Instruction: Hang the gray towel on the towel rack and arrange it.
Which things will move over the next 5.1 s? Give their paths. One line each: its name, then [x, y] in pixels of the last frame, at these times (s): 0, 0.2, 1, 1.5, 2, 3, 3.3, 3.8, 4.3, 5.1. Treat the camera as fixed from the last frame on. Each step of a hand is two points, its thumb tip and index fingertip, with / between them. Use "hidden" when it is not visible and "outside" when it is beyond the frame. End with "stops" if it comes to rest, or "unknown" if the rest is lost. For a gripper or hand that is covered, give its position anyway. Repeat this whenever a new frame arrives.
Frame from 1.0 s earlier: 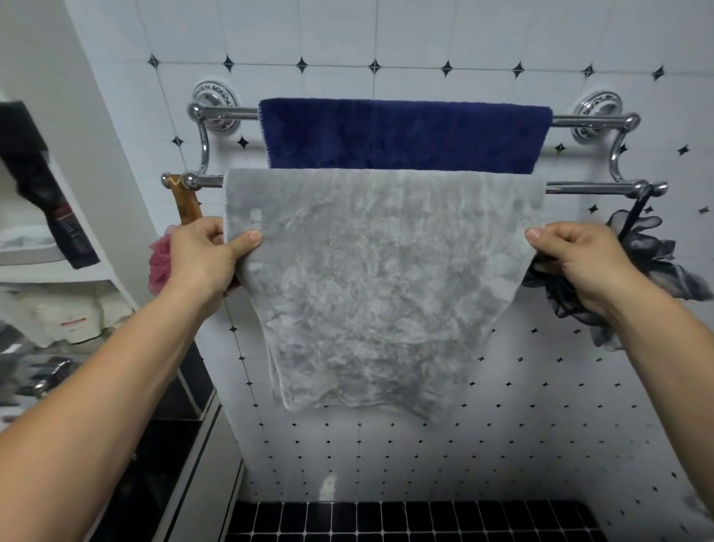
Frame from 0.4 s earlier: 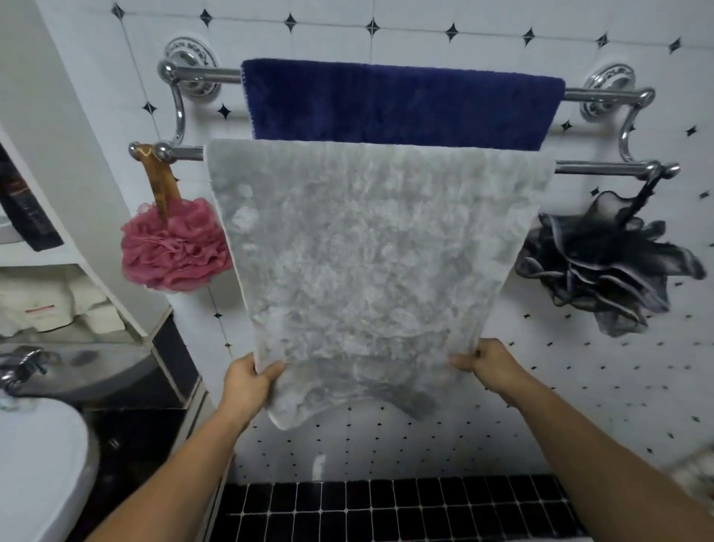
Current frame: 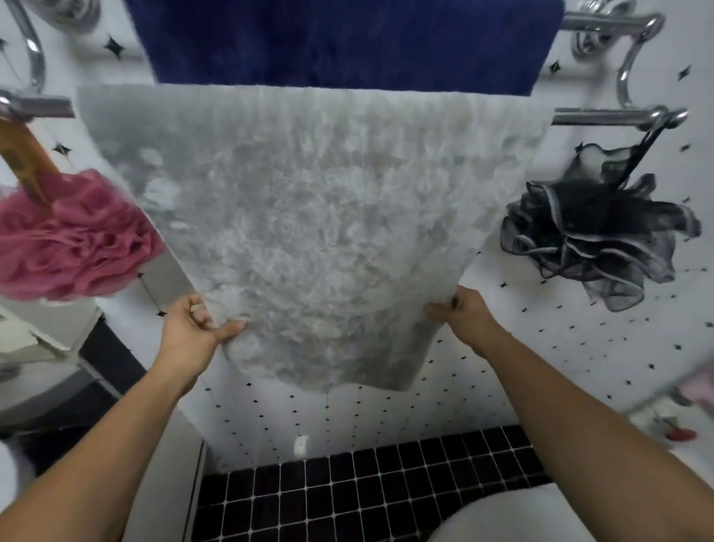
gray towel: [321, 229] [326, 229] [329, 221] [325, 219] [321, 229] [327, 236] [327, 239] [323, 239] [321, 227] [319, 257]
left hand: [243, 326]/[219, 311] [257, 336]/[252, 325] [261, 365]/[248, 354] [257, 364]/[246, 373] [282, 392]/[266, 389] [267, 402]/[257, 394] [260, 404]/[251, 389] [256, 400]/[246, 391] [223, 353]/[195, 336] [116, 264]/[115, 275]
right hand: [425, 306]/[427, 290] [422, 304]/[429, 286] [422, 387]/[428, 365] [407, 368]/[416, 363] [408, 363]/[416, 355] [431, 395]/[427, 370] [417, 397]/[415, 387] [415, 400]/[419, 391] [425, 355]/[427, 344] [445, 363]/[453, 368]

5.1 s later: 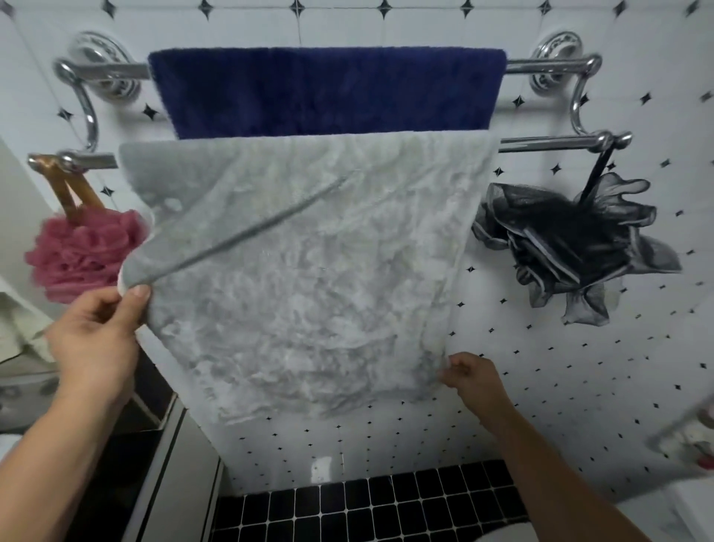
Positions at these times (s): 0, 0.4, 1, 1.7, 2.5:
gray towel: [312, 274] [323, 284] [320, 290] [330, 275] [335, 266]
left hand: [142, 280]/[142, 289] [163, 204]/[164, 223] [110, 128]/[81, 116] [217, 281]/[174, 261] [229, 353]/[209, 369]
right hand: [437, 374]/[446, 379] [438, 296]/[435, 294] [451, 263]/[451, 258] [448, 274]/[454, 283] [424, 340]/[427, 325]

